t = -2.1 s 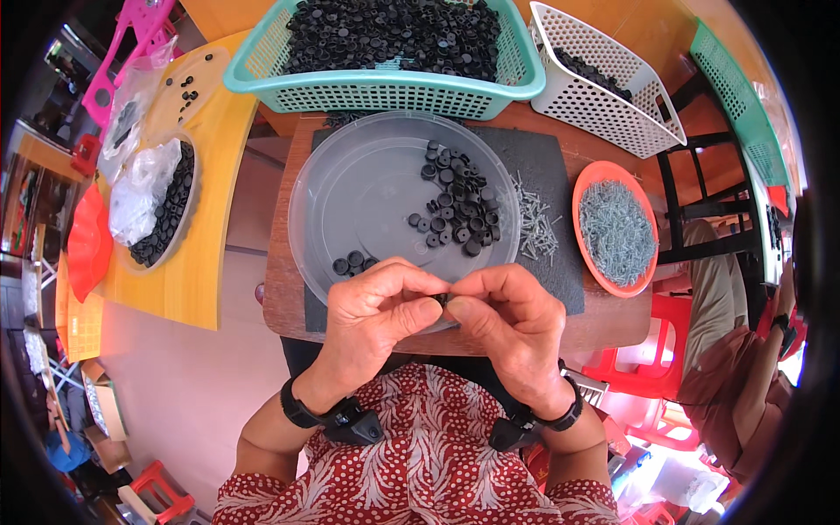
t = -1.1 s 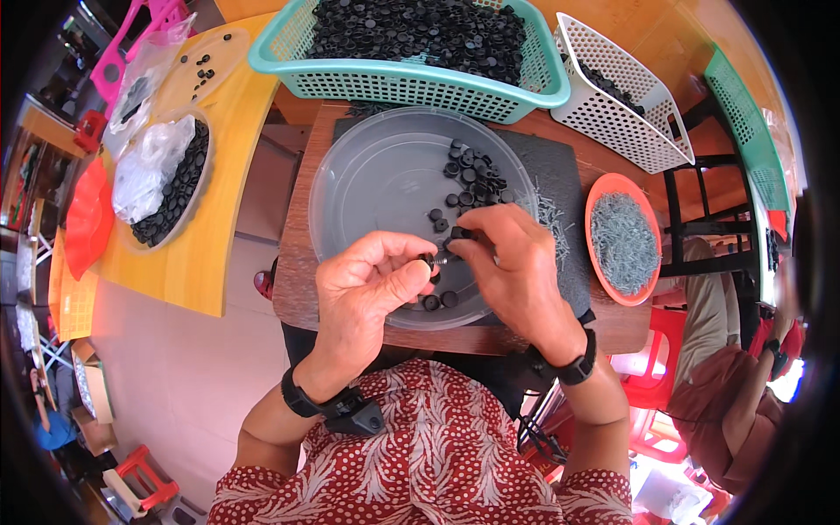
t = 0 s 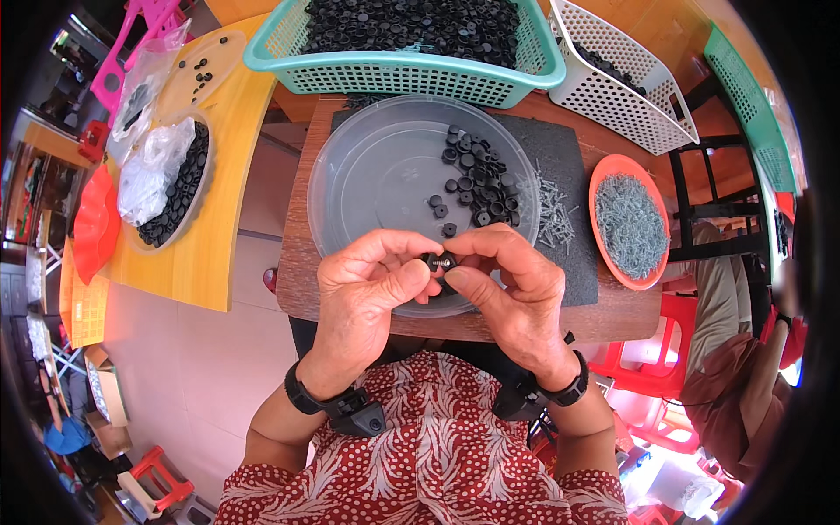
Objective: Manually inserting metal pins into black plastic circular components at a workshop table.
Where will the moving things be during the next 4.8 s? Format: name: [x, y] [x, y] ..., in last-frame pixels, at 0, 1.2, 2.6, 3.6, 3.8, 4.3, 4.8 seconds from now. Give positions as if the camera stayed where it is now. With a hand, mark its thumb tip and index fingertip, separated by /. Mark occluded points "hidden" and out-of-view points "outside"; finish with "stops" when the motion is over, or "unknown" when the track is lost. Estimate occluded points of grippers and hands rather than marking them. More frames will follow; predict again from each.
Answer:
black plastic disc: [429, 262] [443, 274] [457, 285] [455, 300] [451, 299] [525, 239] [627, 74]
black plastic disc: [448, 261] [461, 270] [464, 279] [462, 296] [457, 295] [528, 237] [629, 73]
small metal pin: [438, 262] [453, 272] hidden hidden hidden hidden hidden
left hand: [425, 265]/[430, 247] [448, 282]/[440, 260] [457, 300]/[454, 259] [474, 320]/[447, 294] [457, 313]/[450, 292] [438, 248]/[436, 227] [424, 217]/[437, 197]
right hand: [457, 276]/[453, 248] [472, 277]/[465, 246] [477, 286]/[477, 266] [474, 317]/[472, 288] [459, 330]/[463, 288] [516, 254]/[531, 231] [622, 76]/[629, 64]

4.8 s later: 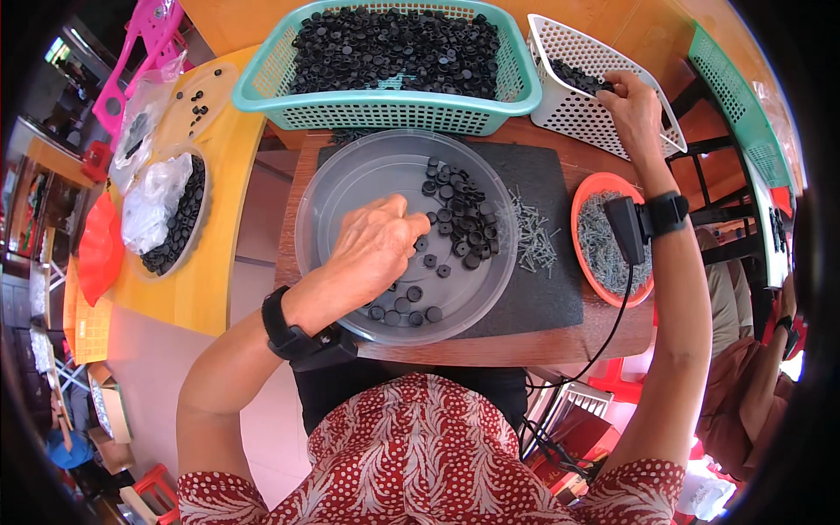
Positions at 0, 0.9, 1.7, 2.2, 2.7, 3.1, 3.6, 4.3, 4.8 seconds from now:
black plastic disc: [414, 246] [412, 274] [435, 301] [436, 308] [431, 303] [437, 309] [431, 310] [367, 281] [377, 288]
small metal pin: hidden hidden hidden [453, 299] [442, 307] hidden hidden [378, 275] [388, 283]
left hand: [407, 247]/[419, 228] [415, 280]/[415, 267] [429, 301]/[434, 289] [429, 307]/[440, 292] [428, 308]/[437, 290] [435, 316]/[437, 293] [429, 318]/[436, 293] [367, 285]/[362, 267] [379, 300]/[373, 275]
right hand: [601, 91]/[609, 78] [533, 276]/[534, 269] [539, 284]/[533, 263] [464, 319]/[473, 297] [455, 320]/[461, 308] [455, 319]/[459, 306] [451, 319]/[454, 304] [484, 278]/[477, 266] [450, 307]/[446, 298]

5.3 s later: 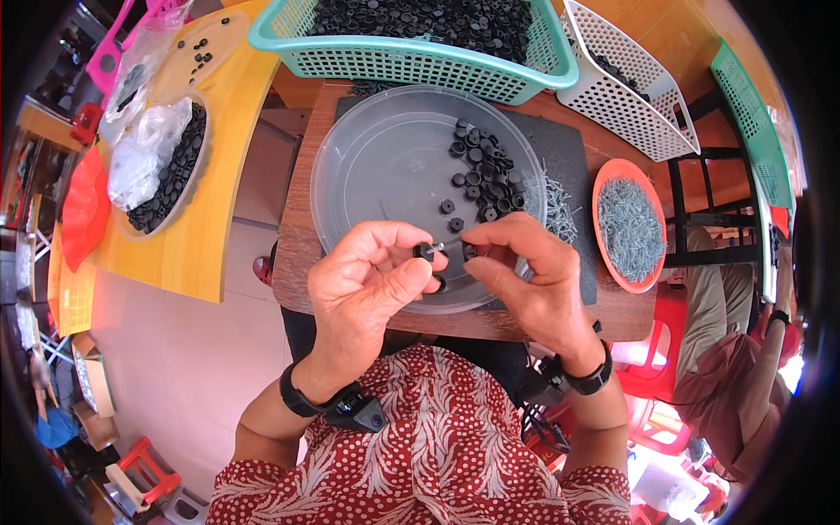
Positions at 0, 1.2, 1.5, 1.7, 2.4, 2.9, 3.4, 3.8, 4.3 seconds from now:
black plastic disc: [424, 252] [463, 276] [466, 273] [466, 273] [470, 278] [470, 287] stops
small metal pin: [437, 247] [474, 273] [475, 272] [475, 271] hidden hidden hidden hidden hidden
black plastic disc: [470, 251] [484, 268] [481, 268] [481, 268] [476, 271] [476, 282] stops
left hand: [425, 259]/[420, 239] [466, 291]/[454, 263] [470, 284]/[457, 263] [471, 284]/[457, 263] [472, 297]/[460, 251] [472, 308]/[468, 265] [478, 305]/[470, 281] [483, 306]/[465, 280] [478, 307]/[457, 281]
right hand: [475, 272]/[474, 242] [489, 283]/[490, 250] [488, 286]/[489, 251] [487, 284]/[489, 250] [488, 279]/[489, 256] [486, 284]/[487, 270] [486, 284]/[483, 273] [487, 284]/[487, 276] [479, 294]/[483, 275]

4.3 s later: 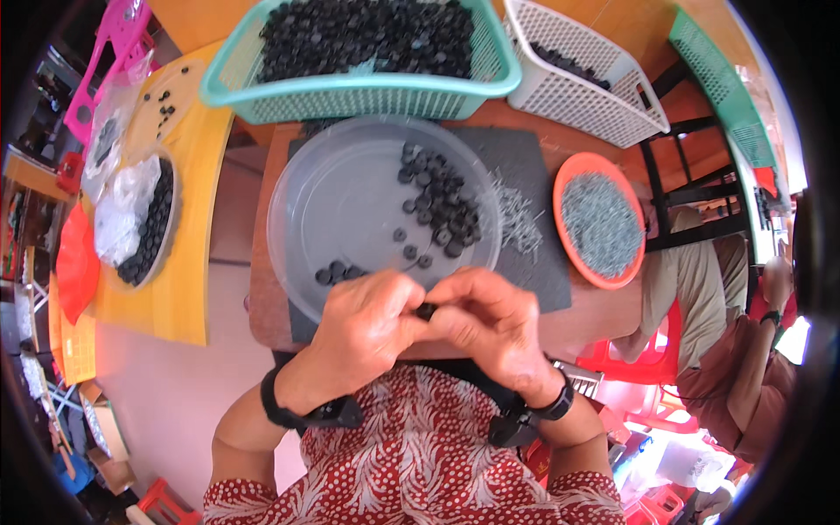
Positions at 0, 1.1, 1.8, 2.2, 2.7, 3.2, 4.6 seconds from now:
black plastic disc: [424, 261] hidden [400, 277] [403, 283] [409, 293] [412, 297] [431, 316]
left hand: [436, 328]/[408, 308] [422, 272]/[430, 254] [405, 289]/[401, 274] [408, 293]/[407, 274] [415, 304]/[416, 280] [415, 308]/[419, 287] [444, 331]/[427, 303]
right hand: [432, 317]/[435, 298] [549, 54]/[553, 57] [540, 252]/[525, 235] [526, 263]/[516, 251] [520, 268]/[517, 261] [523, 270]/[513, 254] [452, 318]/[461, 301]

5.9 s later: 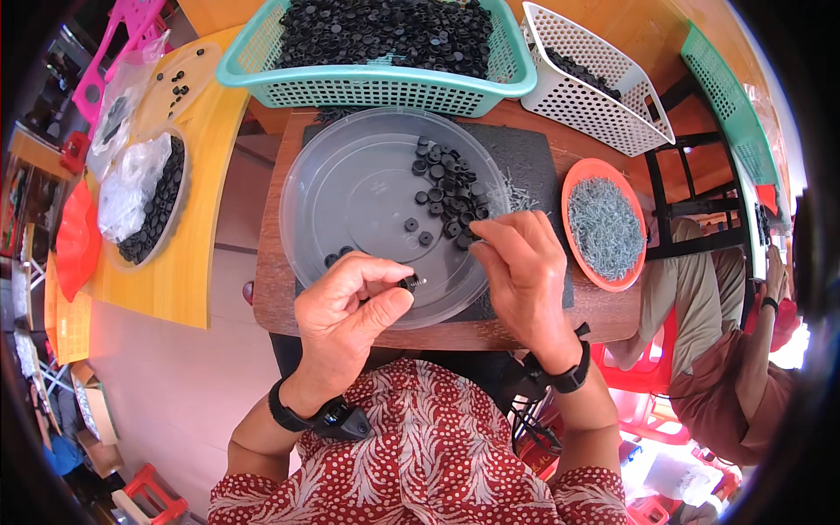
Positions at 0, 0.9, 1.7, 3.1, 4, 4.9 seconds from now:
black plastic disc: [408, 282] [401, 278] [393, 265] [410, 297] [420, 297] [428, 294]
small metal pin: [420, 281] [412, 274] [406, 258] [420, 295] [430, 294] hidden
black plastic disc: hidden hidden [420, 242] [432, 291] stops
left hand: [407, 298]/[404, 272] [397, 288]/[397, 267] [394, 273]/[393, 254] [406, 309]/[409, 280] [424, 308]/[414, 286] [432, 311]/[416, 280]
right hand: [487, 249]/[484, 229] [451, 203]/[446, 196] [436, 256]/[439, 232] [436, 308]/[440, 274] [454, 298]/[446, 265] [450, 297]/[444, 265]

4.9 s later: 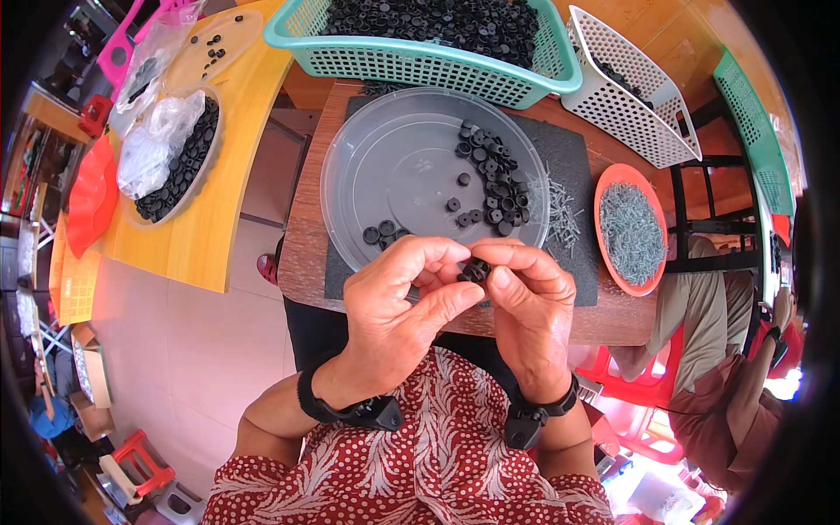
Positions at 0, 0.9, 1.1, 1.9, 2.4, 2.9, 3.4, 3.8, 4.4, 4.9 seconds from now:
black plastic disc: [470, 273] [472, 273] [472, 274] [470, 276] [476, 274] [477, 272] [507, 252] hidden hidden hidden
black plastic disc: [479, 268] [478, 269] [477, 270] [475, 271] [481, 269] [482, 269] [510, 250] hidden hidden hidden
left hand: [473, 290]/[460, 257] [474, 293]/[470, 253] [474, 292]/[470, 252] [481, 292]/[470, 260] [490, 292]/[473, 259] [495, 290]/[469, 260] [473, 309]/[466, 248] [446, 258]/[442, 224] [433, 146]/[457, 124] [456, 151]/[479, 143]
right hand: [491, 278]/[489, 245] [492, 277]/[493, 258] [491, 276]/[494, 259] [486, 277]/[491, 260] [490, 278]/[494, 266] [498, 285]/[494, 260] [508, 258]/[503, 235] [652, 101]/[651, 102] [629, 93]/[630, 85] [544, 204]/[547, 185]

